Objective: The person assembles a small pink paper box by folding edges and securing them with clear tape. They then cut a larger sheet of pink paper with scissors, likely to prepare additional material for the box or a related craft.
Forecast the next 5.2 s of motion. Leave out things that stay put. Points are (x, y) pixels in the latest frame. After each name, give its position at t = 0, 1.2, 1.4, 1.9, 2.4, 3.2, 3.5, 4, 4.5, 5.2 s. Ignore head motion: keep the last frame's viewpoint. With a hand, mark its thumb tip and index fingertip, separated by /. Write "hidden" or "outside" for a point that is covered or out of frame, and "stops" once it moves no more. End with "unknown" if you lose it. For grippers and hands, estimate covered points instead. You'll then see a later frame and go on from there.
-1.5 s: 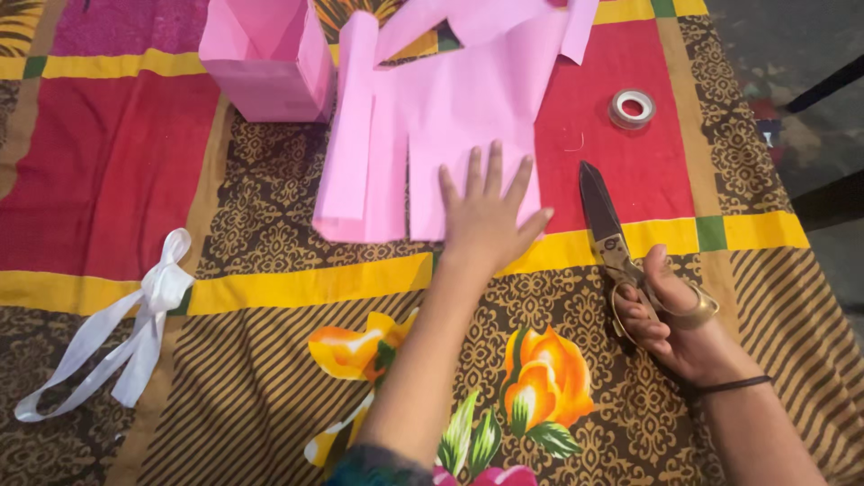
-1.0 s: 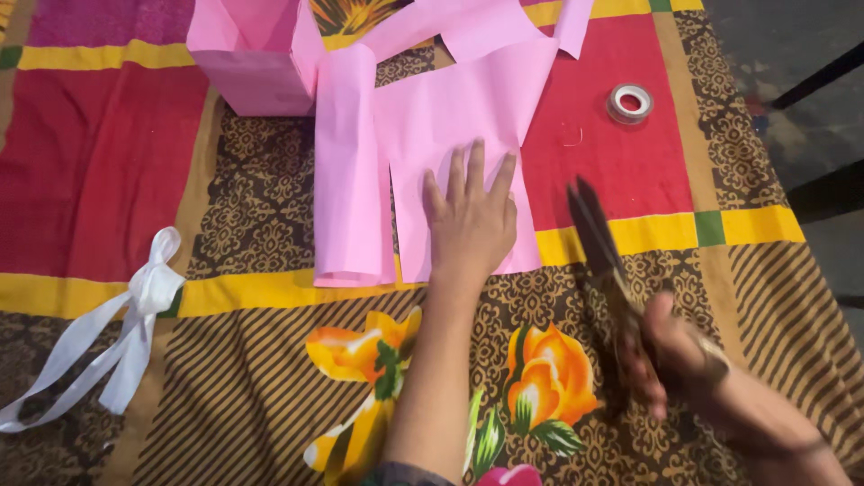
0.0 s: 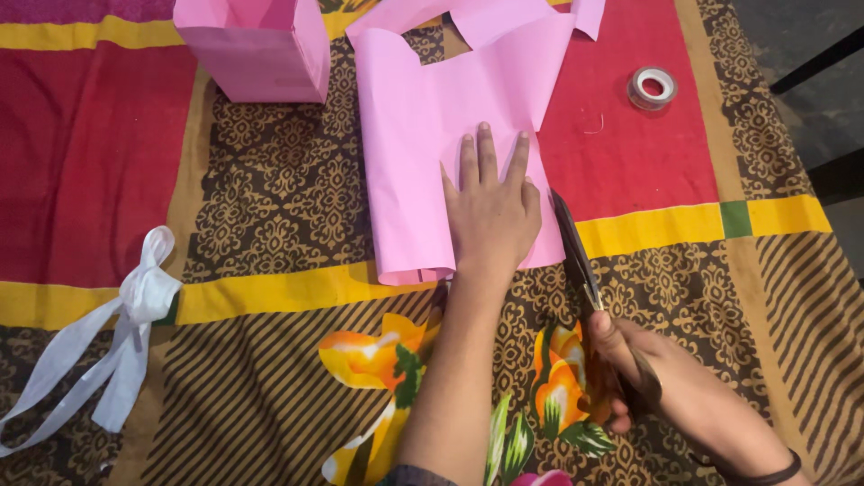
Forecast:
large brass-handled scissors: (591, 297) (588, 299) (587, 300) (588, 293) (600, 268) (582, 244) (581, 242) (578, 250) (588, 255) (590, 253)
right hand: (596, 313)/(605, 370) (558, 340)/(620, 358) (554, 339)/(616, 355) (589, 322)/(607, 357) (606, 280)/(614, 336) (552, 287)/(611, 290) (551, 286)/(609, 294) (561, 274)/(608, 306) (569, 284)/(623, 303) (612, 258)/(626, 327)

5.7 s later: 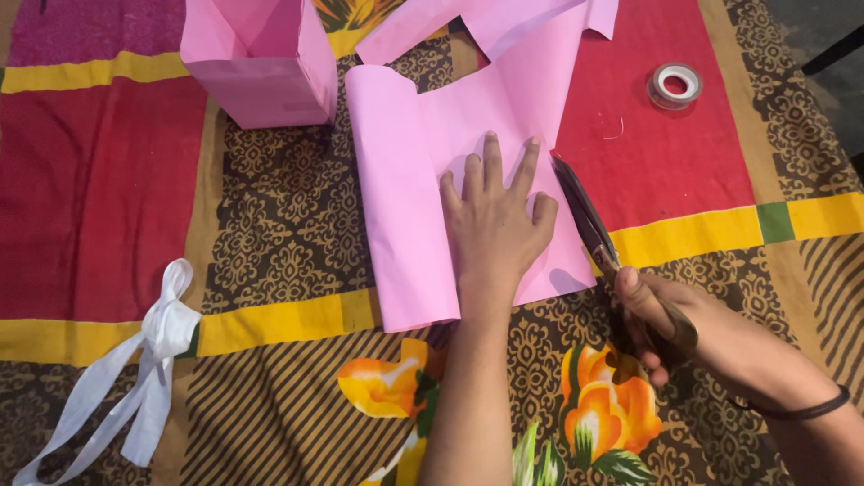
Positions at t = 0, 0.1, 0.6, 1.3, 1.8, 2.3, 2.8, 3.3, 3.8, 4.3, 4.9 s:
large brass-handled scissors: (607, 262) (606, 261) (608, 264) (606, 262) (609, 257) (603, 248) (602, 243) (633, 288) (650, 353) (634, 322) (622, 292)
large curled pink paper sheet: (468, 185) (467, 184) (466, 186) (466, 186) (466, 186) (465, 187) (466, 188) (462, 182) (466, 191) (464, 184) (482, 171)
left hand: (538, 195)/(529, 136) (537, 195)/(529, 136) (534, 195)/(529, 137) (533, 194)/(529, 137) (536, 194)/(529, 137) (535, 196)/(521, 136) (535, 200)/(517, 140) (570, 227)/(526, 141) (564, 329)/(549, 239) (573, 323)/(540, 244) (566, 282)/(562, 235)
right hand: (621, 268)/(641, 331) (617, 271)/(634, 327) (580, 307)/(648, 315) (584, 299)/(639, 323) (580, 293)/(644, 305) (578, 285)/(638, 302) (605, 244)/(634, 315) (681, 293)/(687, 365) (686, 385)/(674, 455) (684, 314)/(660, 391) (641, 295)/(645, 369)

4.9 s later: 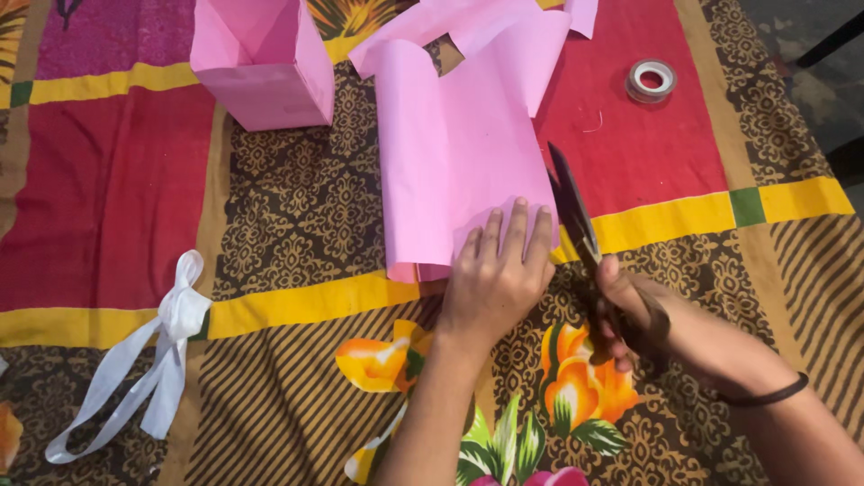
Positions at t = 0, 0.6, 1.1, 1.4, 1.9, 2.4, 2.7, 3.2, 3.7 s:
large brass-handled scissors: (591, 259) (612, 308) (624, 338) (611, 334) (605, 311) (606, 308) (605, 310) (601, 310) (601, 360)
large curled pink paper sheet: (467, 155) (453, 182) (449, 181) (450, 181) (451, 183) (451, 182) (450, 183) (452, 179) (478, 185)
left hand: (542, 252)/(538, 210) (531, 227)/(517, 167) (473, 287)/(517, 211) (472, 262)/(533, 197) (466, 265)/(540, 195) (464, 266)/(540, 199) (465, 265)/(540, 197) (509, 272)/(492, 157) (501, 281)/(527, 174)
right hand: (605, 259)/(614, 329) (659, 313)/(662, 372) (672, 341)/(671, 397) (647, 344)/(663, 399) (644, 316)/(662, 362) (643, 320)/(671, 363) (636, 325)/(668, 364) (625, 334)/(655, 363) (637, 384)/(649, 430)

